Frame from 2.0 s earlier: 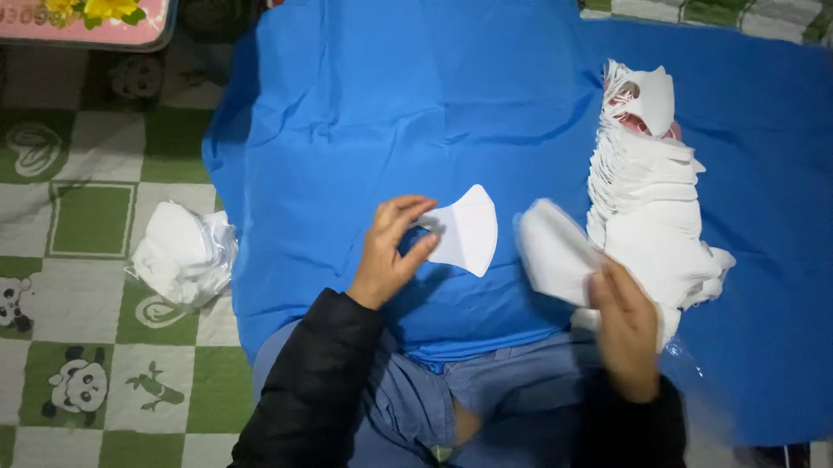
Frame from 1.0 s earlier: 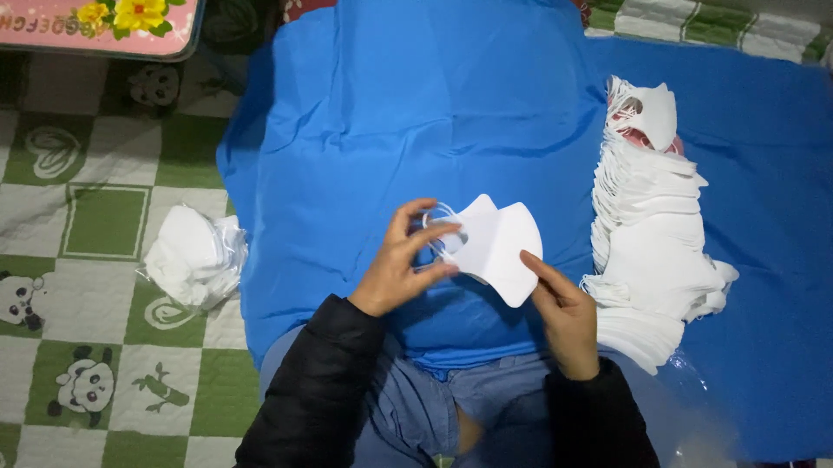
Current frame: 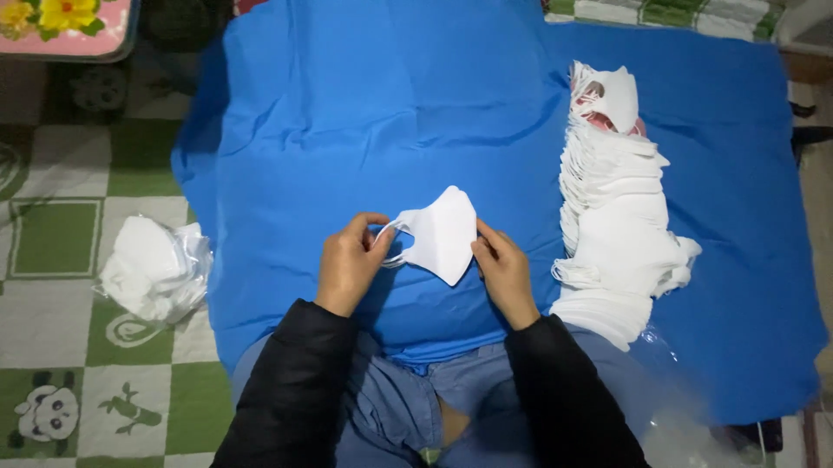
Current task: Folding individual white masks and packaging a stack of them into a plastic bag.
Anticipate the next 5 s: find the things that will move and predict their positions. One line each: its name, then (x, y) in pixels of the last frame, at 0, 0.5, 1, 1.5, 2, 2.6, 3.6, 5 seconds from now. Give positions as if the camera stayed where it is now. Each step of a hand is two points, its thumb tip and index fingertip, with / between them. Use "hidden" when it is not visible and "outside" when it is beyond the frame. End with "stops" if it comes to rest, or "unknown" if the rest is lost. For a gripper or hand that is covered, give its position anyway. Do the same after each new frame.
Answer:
white face mask: (440, 238) (461, 232) (440, 240) (440, 240) (440, 240) (440, 240) (440, 240) hidden
white face mask: hidden hidden hidden (618, 234) (620, 239) (611, 245) (447, 244) (439, 233)
left hand: (392, 235)/(386, 223) (387, 248)/(382, 229) (388, 233)/(378, 224) (390, 230)/(387, 222) (393, 232)/(390, 223) (400, 236)/(400, 221) (412, 248)/(411, 225) (393, 225)/(382, 212)
right hand: (475, 244)/(476, 222) (475, 236)/(475, 209) (601, 251)/(620, 221) (620, 257)/(644, 226) (624, 252)/(643, 235) (635, 240)/(631, 241) (477, 248)/(479, 228) (572, 241)/(579, 216)

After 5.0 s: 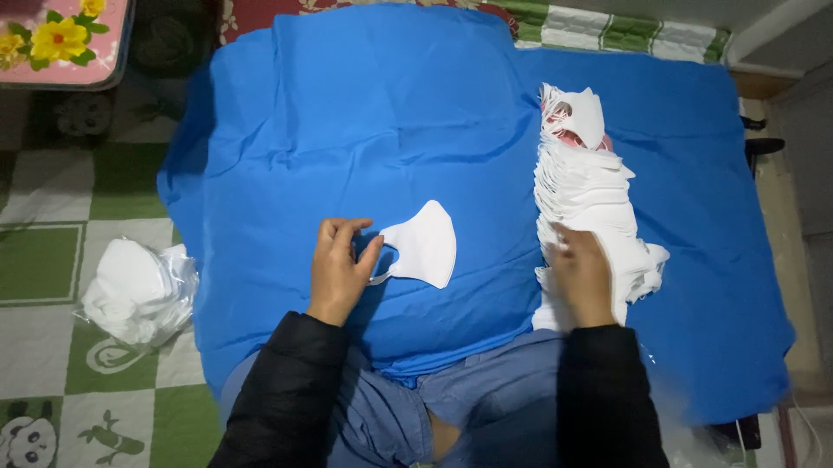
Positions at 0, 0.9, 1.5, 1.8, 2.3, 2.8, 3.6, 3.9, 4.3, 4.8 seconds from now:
white face mask: hidden (591, 246) (457, 319) (423, 265) (432, 245) (427, 247) (425, 240) stops
left hand: (379, 239)/(369, 227) (377, 242)/(375, 231) (448, 308)/(456, 283) (416, 268)/(413, 265) (383, 248)/(376, 225) (377, 260)/(376, 232) (382, 248)/(367, 229) stops
right hand: (549, 249)/(553, 226) (603, 263)/(614, 233) (470, 314)/(477, 312) (480, 282)/(486, 240) (461, 270)/(462, 246) (452, 268)/(449, 241) (595, 256)/(612, 232) (601, 265)/(615, 231) (599, 264)/(607, 237) (608, 256)/(609, 250)

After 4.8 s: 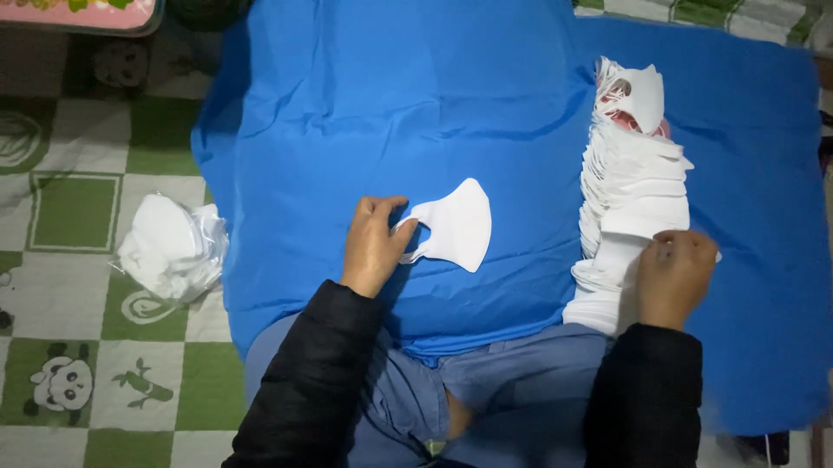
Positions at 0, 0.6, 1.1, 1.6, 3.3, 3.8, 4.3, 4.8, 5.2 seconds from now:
white face mask: (643, 229) (510, 298) (470, 271) (466, 227) (456, 229) stops
left hand: (412, 224)/(402, 203) (471, 262)/(484, 240) (452, 245)/(456, 239) (423, 221)/(422, 204) (426, 212)/(424, 193) unknown
right hand: (657, 249)/(659, 242) (557, 300)/(544, 307) (512, 271)/(507, 258) (492, 243)/(494, 214) (646, 413)/(655, 397) unknown

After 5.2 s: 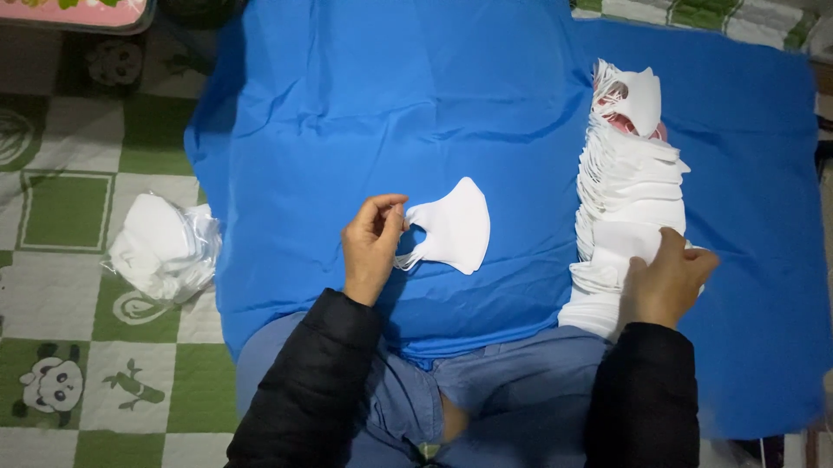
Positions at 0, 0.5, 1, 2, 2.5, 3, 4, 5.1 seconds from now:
white face mask: (630, 250) (621, 252) (620, 251) (459, 270) (452, 224) (449, 224) (435, 211) (435, 211)
left hand: (401, 210)/(404, 200) (406, 211)/(408, 201) (406, 212)/(409, 201) (449, 272)/(450, 264) (418, 228)/(418, 213) (412, 229)/(417, 205) (417, 231)/(399, 187) (408, 213)/(403, 186)
right hand: (642, 271)/(664, 235) (653, 262)/(662, 237) (652, 248)/(651, 238) (528, 269)/(522, 260) (495, 243)/(507, 217) (488, 245)/(497, 220) (535, 252)/(561, 219) (639, 251)/(641, 243)

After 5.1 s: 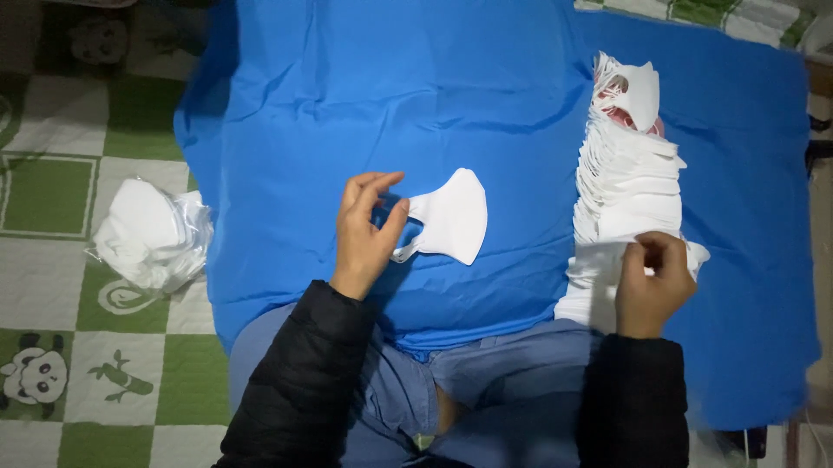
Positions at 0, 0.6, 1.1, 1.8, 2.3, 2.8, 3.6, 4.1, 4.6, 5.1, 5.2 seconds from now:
white face mask: (627, 238) (463, 241) (459, 216) (457, 214) (465, 206) (465, 206) (465, 206) (465, 206) hidden hidden hidden
white face mask: hidden hidden hidden hidden hidden (632, 236) (574, 258) (474, 255) (466, 213) (455, 209) (456, 210)
left hand: (407, 207)/(402, 178) (432, 248)/(436, 220) (405, 234)/(409, 209) (394, 219)/(404, 200) (416, 218)/(407, 182) (406, 206)/(406, 185) (447, 237)/(443, 190) (451, 249)/(451, 243) (405, 216)/(411, 195) (405, 221)/(409, 196) (405, 224)/(410, 197)
right hand: (636, 248)/(639, 239) (505, 258)/(517, 234) (490, 229)/(497, 204) (481, 228)/(472, 207) (572, 231)/(572, 208) (644, 257)/(662, 227) (594, 254)/(599, 273) (515, 266)/(503, 258) (493, 234)/(493, 210) (484, 230)/(478, 211) (483, 229)/(476, 211)

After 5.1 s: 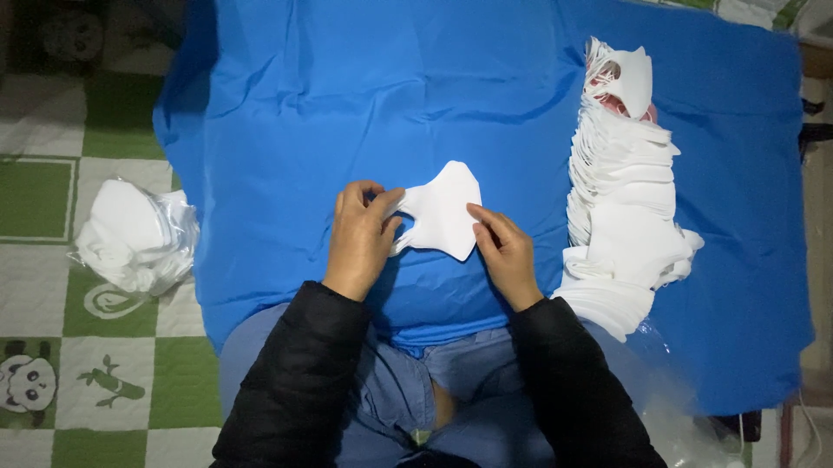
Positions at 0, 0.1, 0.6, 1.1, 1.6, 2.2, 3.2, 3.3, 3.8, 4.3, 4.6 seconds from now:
white face mask: (442, 212) (443, 213) (449, 210) (462, 206) (462, 206) (462, 206) (462, 206) (462, 206) hidden hidden hidden
white face mask: hidden hidden hidden (622, 235) (622, 235) (624, 221) (470, 245) (465, 234) (448, 208) (442, 207) (439, 208)
left hand: (396, 218)/(399, 192) (396, 220)/(401, 193) (386, 218)/(399, 191) (405, 209)/(401, 171) (404, 207)/(400, 174) (405, 208)/(400, 173) (421, 228)/(422, 208) (411, 217)/(411, 201) (400, 213)/(396, 199) (391, 211)/(396, 188) (387, 211)/(395, 195)
right hand: (476, 225)/(470, 206) (476, 224)/(468, 206) (473, 224)/(460, 208) (624, 234)/(638, 209) (636, 247)/(649, 217) (634, 239)/(637, 230) (495, 260)/(480, 236) (495, 260)/(477, 225) (476, 225)/(488, 189) (466, 225)/(475, 194) (463, 228)/(471, 195)

